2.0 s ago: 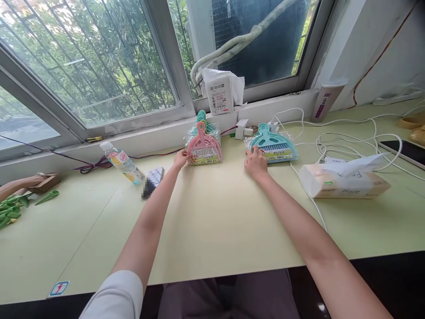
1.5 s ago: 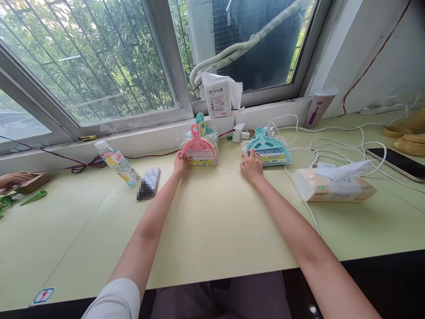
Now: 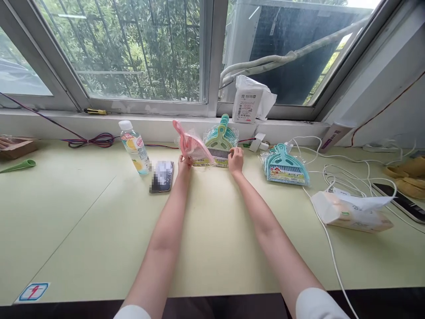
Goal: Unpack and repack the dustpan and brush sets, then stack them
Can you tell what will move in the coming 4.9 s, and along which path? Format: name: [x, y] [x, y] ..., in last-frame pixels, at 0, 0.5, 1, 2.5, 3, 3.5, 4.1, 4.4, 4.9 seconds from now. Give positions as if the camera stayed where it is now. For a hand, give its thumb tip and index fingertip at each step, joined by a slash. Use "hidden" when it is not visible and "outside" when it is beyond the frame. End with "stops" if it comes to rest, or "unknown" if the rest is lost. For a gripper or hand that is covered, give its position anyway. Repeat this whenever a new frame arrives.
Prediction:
pink dustpan: [193, 147] [199, 150] [202, 152] [206, 153] [221, 163] [204, 184] [191, 172] [195, 172] [186, 167]
pink hand brush with white bristles: [192, 145] [198, 148] [200, 149] [206, 150] [222, 160] [204, 181] [188, 171] [192, 171] [183, 166]
colorful paper label card: [199, 162] [202, 163] [203, 164] [206, 167] [214, 180] [207, 204] [202, 183] [206, 192] [249, 172]
clear plastic wrapper bag: [193, 149] [199, 152] [202, 153] [207, 155] [220, 166] [205, 187] [192, 174] [196, 174] [189, 170]
left hand: [192, 155]/[186, 156] [194, 155]/[187, 156] [194, 155]/[188, 156] [196, 151]/[192, 155] [208, 160]/[204, 162] [195, 183]/[196, 181] [181, 176]/[184, 171] [181, 176]/[183, 171] [175, 172]/[178, 169]
right hand: [232, 153]/[230, 151] [220, 167]/[228, 148] [217, 162]/[210, 155] [219, 171]/[216, 165] [223, 178]/[228, 172] [223, 178]/[221, 175] [203, 197]/[202, 184] [213, 188]/[209, 183] [249, 177]/[252, 167]

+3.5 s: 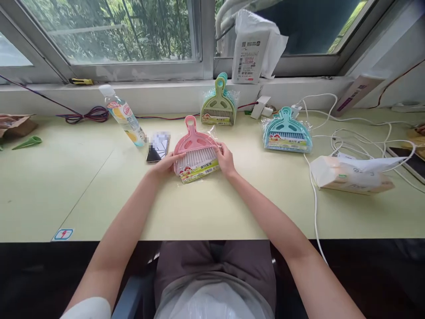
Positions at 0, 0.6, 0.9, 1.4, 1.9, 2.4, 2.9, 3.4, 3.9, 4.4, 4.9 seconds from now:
pink dustpan: [196, 152] [182, 141] [186, 141] [176, 136] [190, 136] [192, 143] [190, 140] [192, 140] [198, 144] [192, 152] [204, 156]
pink hand brush with white bristles: [195, 150] [179, 140] [183, 140] [174, 136] [188, 135] [189, 140] [188, 137] [190, 137] [195, 141] [190, 151] [202, 155]
colorful paper label card: [199, 171] [193, 151] [197, 160] [243, 139] [247, 135] stops
clear plastic wrapper bag: [197, 156] [183, 143] [188, 143] [181, 139] [191, 138] [193, 145] [191, 142] [191, 139] [197, 146] [186, 150] [189, 156]
left hand: [186, 152]/[188, 150] [172, 145]/[175, 141] [172, 145]/[175, 141] [165, 141]/[169, 138] [177, 143]/[184, 140] [172, 141]/[183, 140] unknown
right hand: [214, 145]/[213, 144] [193, 165]/[193, 153] [204, 156]/[200, 152] [243, 144]/[247, 134] [200, 158]/[196, 152] [205, 155]/[198, 153] [206, 150]/[199, 148] [195, 160]/[192, 151] [207, 151]/[208, 143] [205, 156]/[201, 150] [217, 149]/[214, 140]

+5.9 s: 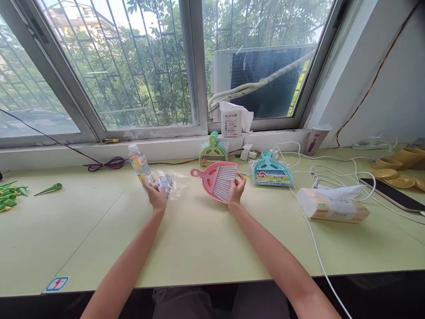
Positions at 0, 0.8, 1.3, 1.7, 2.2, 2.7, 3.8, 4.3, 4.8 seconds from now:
pink dustpan: [218, 181] [205, 186] [205, 206] [205, 207] [208, 208] [209, 209] [210, 211] [209, 212] [205, 212]
pink hand brush with white bristles: [216, 179] [203, 185] [203, 204] [203, 204] [204, 206] [206, 207] [209, 206] [209, 204] [242, 176]
left hand: [163, 187]/[145, 177] [195, 190]/[194, 189] [196, 192]/[199, 192] [194, 192]/[198, 193] [196, 193]/[199, 198] [196, 194]/[199, 199] [199, 196]/[200, 201] [198, 196]/[197, 202] [196, 195]/[196, 201]
right hand: [233, 180]/[237, 174] [221, 182]/[223, 174] [203, 191]/[203, 189] [200, 196]/[205, 195] [201, 197]/[207, 197] [201, 200]/[207, 198] [203, 197]/[207, 202] [204, 197]/[207, 202] [233, 173]/[232, 185]

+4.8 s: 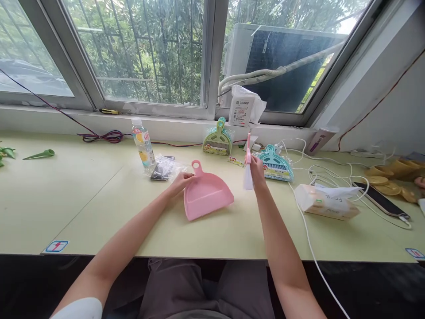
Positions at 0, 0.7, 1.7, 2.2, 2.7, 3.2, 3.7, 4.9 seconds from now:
pink dustpan: [207, 195] [203, 184] [212, 185] [225, 198] [228, 197] [228, 196] stops
pink hand brush with white bristles: [248, 165] [239, 183] [238, 180] [229, 192] stops
left hand: [200, 178]/[199, 184] [189, 172]/[187, 176] [197, 178]/[191, 186] [210, 192]/[211, 190] [204, 186]/[207, 180] [203, 186]/[208, 185] stops
right hand: [240, 160]/[236, 172] [235, 177]/[237, 176] [236, 174]/[238, 173] [222, 183]/[223, 183] unknown

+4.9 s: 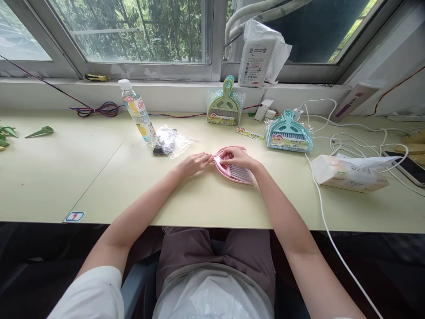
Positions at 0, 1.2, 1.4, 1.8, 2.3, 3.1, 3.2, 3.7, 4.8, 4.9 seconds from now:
pink dustpan: [233, 167] [233, 167] [234, 167] [232, 168] [230, 168] [201, 138] [199, 137] [203, 143] [204, 145] [205, 148]
pink hand brush with white bristles: [232, 166] [232, 166] [232, 166] [230, 167] [229, 166] [199, 135] [196, 134] [201, 141] [201, 144] [203, 145]
left hand: [206, 161]/[213, 159] [207, 162]/[214, 162] [210, 163]/[217, 162] [210, 164]/[216, 162] [208, 160]/[216, 158] [192, 142]/[191, 132] [189, 141]/[188, 130] [193, 143]/[193, 134] stops
right hand: [221, 162]/[222, 161] [221, 164]/[223, 163] [221, 163]/[223, 162] [219, 163]/[221, 162] [219, 161]/[220, 159] [241, 151]/[243, 149] [239, 158]/[240, 154] [241, 155]/[242, 155] unknown

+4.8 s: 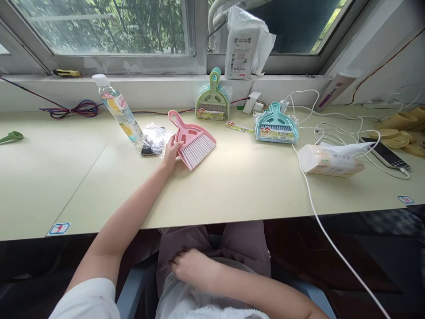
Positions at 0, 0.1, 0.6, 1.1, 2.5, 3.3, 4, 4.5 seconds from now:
pink dustpan: [194, 144] [196, 146] [196, 145] [197, 147] [194, 146] [195, 143] [204, 147] [200, 142]
pink hand brush with white bristles: [191, 142] [193, 143] [194, 144] [195, 145] [191, 143] [192, 141] [200, 143] [197, 140]
colorful paper label card: [240, 128] [240, 128] [240, 128] [240, 128] [224, 146] [235, 136] [213, 157] [209, 148]
left hand: [184, 143]/[183, 134] [183, 144]/[182, 134] [185, 144]/[185, 136] [185, 144]/[185, 136] [184, 144]/[185, 139] [189, 146]/[185, 137] [201, 157]/[197, 139] [200, 156]/[195, 138]

